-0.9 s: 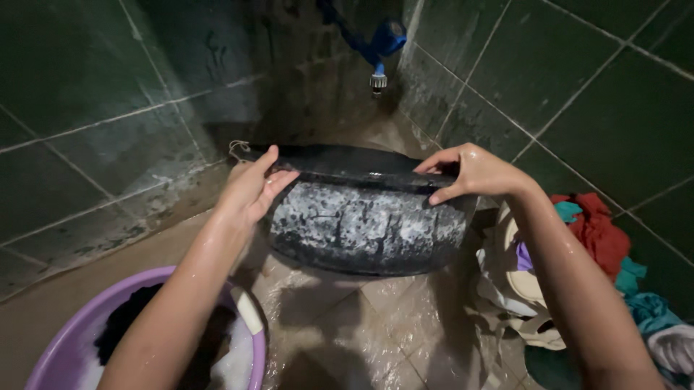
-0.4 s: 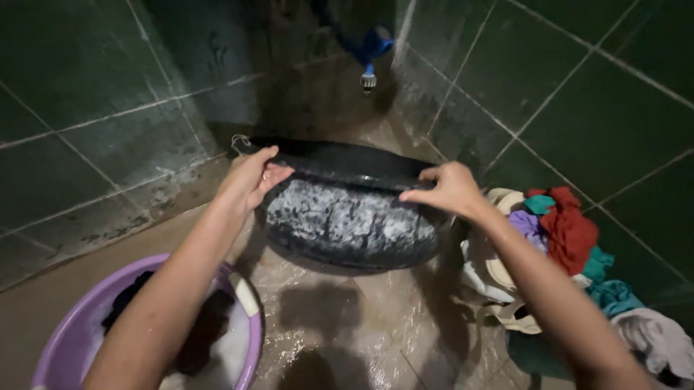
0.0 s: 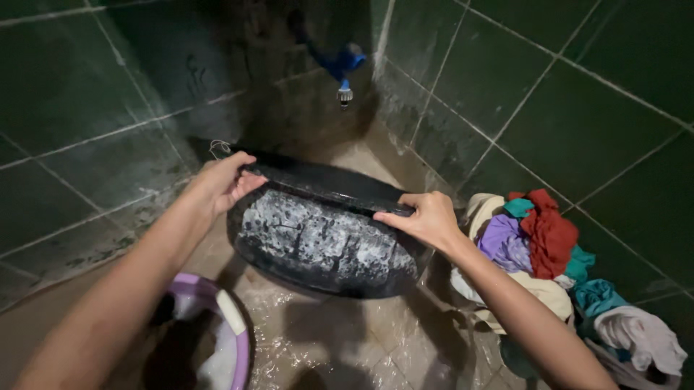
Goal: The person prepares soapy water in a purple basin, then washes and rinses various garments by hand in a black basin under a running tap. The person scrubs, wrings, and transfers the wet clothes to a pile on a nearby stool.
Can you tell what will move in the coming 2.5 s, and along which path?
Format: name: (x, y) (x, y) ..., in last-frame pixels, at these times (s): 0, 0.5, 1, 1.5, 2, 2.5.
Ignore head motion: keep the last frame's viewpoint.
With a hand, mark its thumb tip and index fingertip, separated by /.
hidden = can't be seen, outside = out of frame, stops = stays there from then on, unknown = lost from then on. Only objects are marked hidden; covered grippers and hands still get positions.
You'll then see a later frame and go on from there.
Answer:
black plastic basin: (329, 227) (334, 223) (353, 219) (339, 226) (332, 241) (344, 248)
left hand: (250, 156)/(250, 166) (287, 107)/(291, 117) (341, 86)/(340, 96) (357, 87)/(349, 106) (247, 285)/(243, 291) (276, 298)/(262, 308)
right hand: (379, 217)/(401, 210) (414, 202)/(422, 213) (444, 208)/(428, 229) (435, 245)/(428, 266) (363, 338)/(376, 313) (363, 77)/(388, 59)

